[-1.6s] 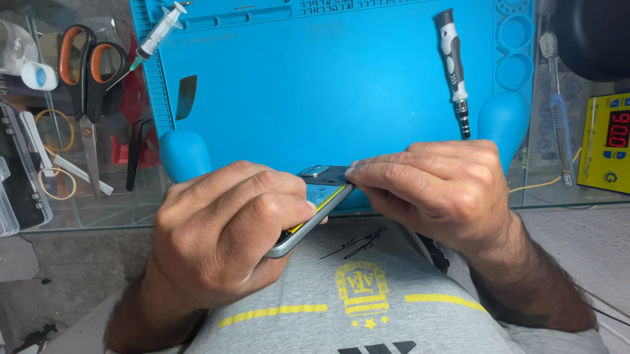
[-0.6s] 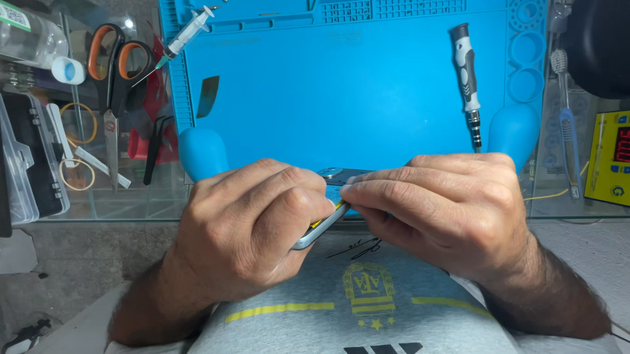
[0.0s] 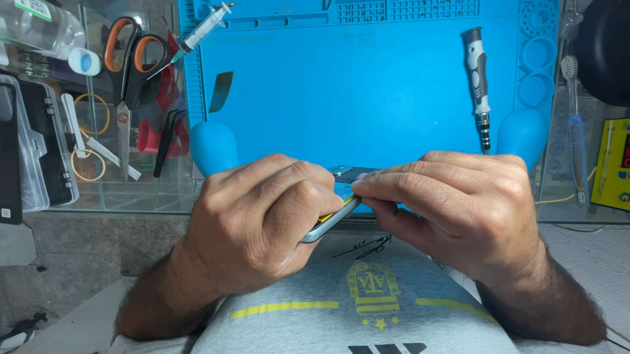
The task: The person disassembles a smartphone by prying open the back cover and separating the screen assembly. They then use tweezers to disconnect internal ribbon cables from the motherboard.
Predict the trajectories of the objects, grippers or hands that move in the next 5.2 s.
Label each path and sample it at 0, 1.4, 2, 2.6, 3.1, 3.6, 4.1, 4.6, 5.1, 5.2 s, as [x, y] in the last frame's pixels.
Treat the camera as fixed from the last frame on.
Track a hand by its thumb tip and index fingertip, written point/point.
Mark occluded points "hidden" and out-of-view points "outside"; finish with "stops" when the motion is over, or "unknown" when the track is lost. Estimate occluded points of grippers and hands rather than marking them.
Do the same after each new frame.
smartphone with exposed battery: [341, 195] [341, 207] [331, 197] [315, 188] [291, 206] [277, 206] [287, 205] [279, 190] [324, 191] [326, 190]
thin dark pry card: [220, 91] [220, 91] [220, 91] [220, 91] [220, 91] [220, 91] [239, 93] [298, 101] [391, 182] [394, 180]
left hand: [339, 193]/[330, 200] [341, 205]/[320, 220] [318, 187]/[320, 199] [325, 197]/[303, 188] [270, 213]/[268, 224] [256, 215]/[270, 224] [274, 210]/[271, 220] [282, 212]/[263, 200] [316, 193]/[304, 193] [318, 194]/[305, 196]
right hand: [363, 192]/[361, 188] [367, 198]/[390, 202] [374, 195]/[368, 170] [388, 161]/[381, 159] [341, 136]/[339, 118] [256, 87]/[235, 77] [269, 88]/[272, 78] [321, 80]/[324, 89] [402, 179]/[405, 177] [403, 173]/[408, 175]

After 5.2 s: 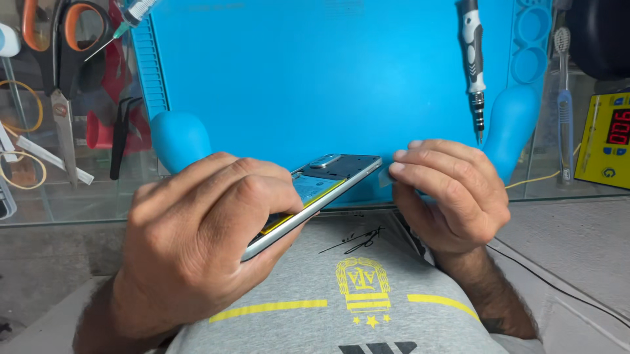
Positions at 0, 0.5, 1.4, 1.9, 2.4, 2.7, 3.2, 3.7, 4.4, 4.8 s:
thin dark pry card: [386, 178] [378, 172] [380, 177] [380, 178] [388, 178] [407, 175] [417, 147] [389, 177] [415, 160] [421, 161]
left hand: [303, 200]/[288, 203] [307, 205]/[298, 209] [297, 203]/[299, 216] [305, 198]/[305, 215] [304, 201]/[301, 218] [306, 197]/[296, 214] [312, 199]/[289, 210] [297, 193]/[295, 211] [316, 198]/[293, 209] [320, 202]/[294, 208]
right hand: [393, 166]/[399, 168] [390, 169]/[384, 167] [390, 167]/[384, 169] [386, 178]/[384, 171] [393, 176]/[399, 180] [406, 171]/[435, 171] [433, 152]/[425, 149] [394, 168]/[397, 172] [409, 167]/[430, 172] [410, 175]/[436, 174]

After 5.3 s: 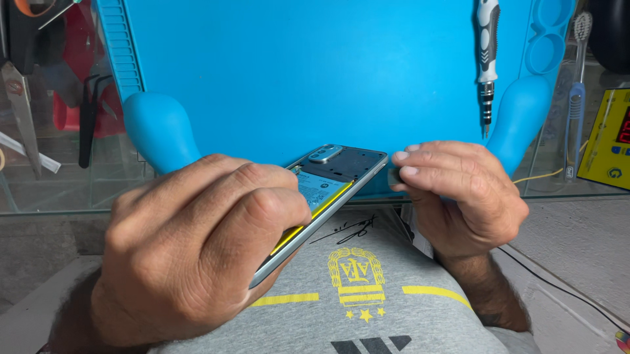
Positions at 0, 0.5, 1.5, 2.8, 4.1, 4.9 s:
smartphone with exposed battery: [317, 195] [314, 197] [314, 197] [328, 197] [332, 196] [335, 198]
left hand: [299, 192]/[292, 212] [296, 197]/[293, 213] [289, 194]/[288, 217] [309, 200]/[304, 224] [313, 200]/[310, 232] [322, 207]/[316, 235]
right hand: [396, 173]/[407, 174] [392, 166]/[397, 169] stops

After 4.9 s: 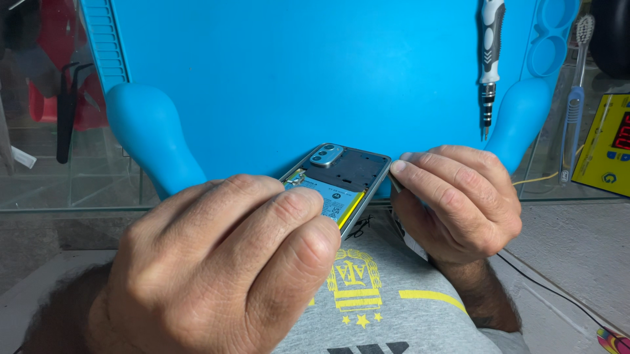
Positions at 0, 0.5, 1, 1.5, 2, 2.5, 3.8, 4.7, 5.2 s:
smartphone with exposed battery: [333, 199] [334, 199] [332, 198] [328, 195] [327, 192] [329, 188] [314, 192] [327, 188] [328, 186]
thin dark pry card: [397, 182] [398, 175] [393, 179] [389, 180] [384, 182] [377, 188] [343, 212] [347, 221] [346, 228]
left hand: [318, 208]/[311, 238] [317, 201]/[313, 238] [312, 203]/[307, 237] [308, 205]/[303, 231] [309, 206]/[298, 222] [309, 198]/[295, 220] [291, 175]/[272, 205] [323, 182]/[293, 198] [304, 186]/[289, 213]
right hand: [394, 170]/[397, 168] [393, 171]/[395, 172] [394, 176]/[394, 176] [391, 176]/[389, 177] [385, 175]/[385, 178] [377, 181]/[379, 183] [343, 204]/[351, 200] [363, 183]/[367, 164] [347, 221]/[349, 177]

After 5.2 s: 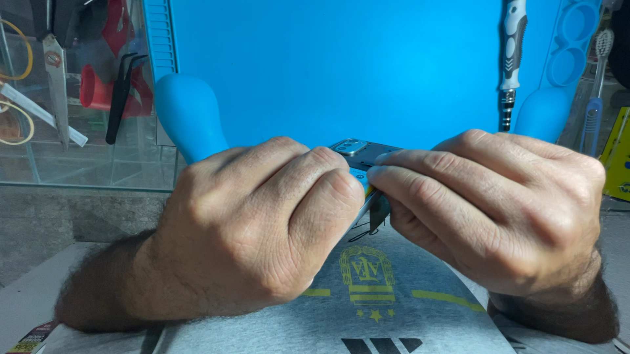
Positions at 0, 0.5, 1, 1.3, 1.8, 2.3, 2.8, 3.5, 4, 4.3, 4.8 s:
smartphone with exposed battery: [360, 177] [353, 178] [351, 177] [371, 146] hidden hidden hidden [472, 156] [485, 155] [486, 161] [464, 155]
left hand: [345, 173]/[325, 199] [332, 169]/[314, 200] [336, 159]/[317, 193] [369, 156]/[361, 161] [373, 141]/[393, 138] [375, 135]/[395, 120] [410, 145]/[442, 95] [470, 149]/[451, 143] [478, 134]/[449, 138] [486, 140]/[447, 143] [461, 179]/[488, 106]
right hand: [375, 211]/[377, 173] [371, 190]/[369, 168] [391, 162]/[380, 152] [387, 186]/[388, 162] [381, 206]/[386, 177] [371, 203]/[376, 180] [406, 162]/[422, 161] [518, 127]/[506, 133] [526, 118]/[521, 124] [527, 154]/[520, 135] [528, 155]/[515, 140]

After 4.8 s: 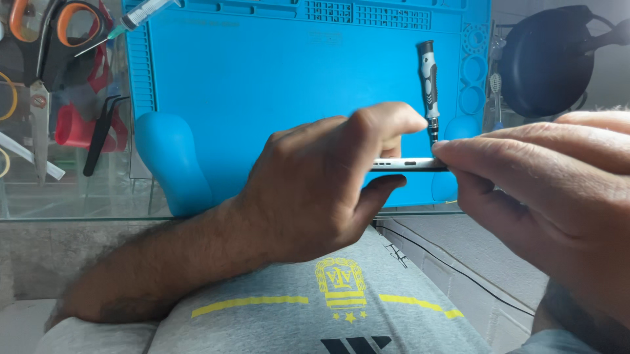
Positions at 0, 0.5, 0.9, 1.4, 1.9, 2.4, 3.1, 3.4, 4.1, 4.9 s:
smartphone with exposed battery: [406, 164] [365, 173] [299, 159] [301, 160] [306, 163] [310, 163] [309, 165] [307, 166] [302, 171] [275, 172]
left hand: [407, 184]/[414, 125] [363, 159]/[350, 164] [340, 150]/[339, 165] [344, 156]/[340, 166] [344, 156]/[340, 171] [347, 155]/[342, 170] [359, 149]/[344, 171] [363, 151]/[346, 172] [358, 151]/[349, 177] [355, 155]/[352, 177]
right hand: [451, 161]/[440, 150] [394, 158]/[394, 165] [370, 158]/[371, 160] [371, 156]/[370, 156] [376, 158]/[375, 156] [383, 156]/[378, 154] [391, 156]/[381, 154] [390, 156]/[380, 155] [390, 161]/[381, 160] [383, 165]/[386, 169]

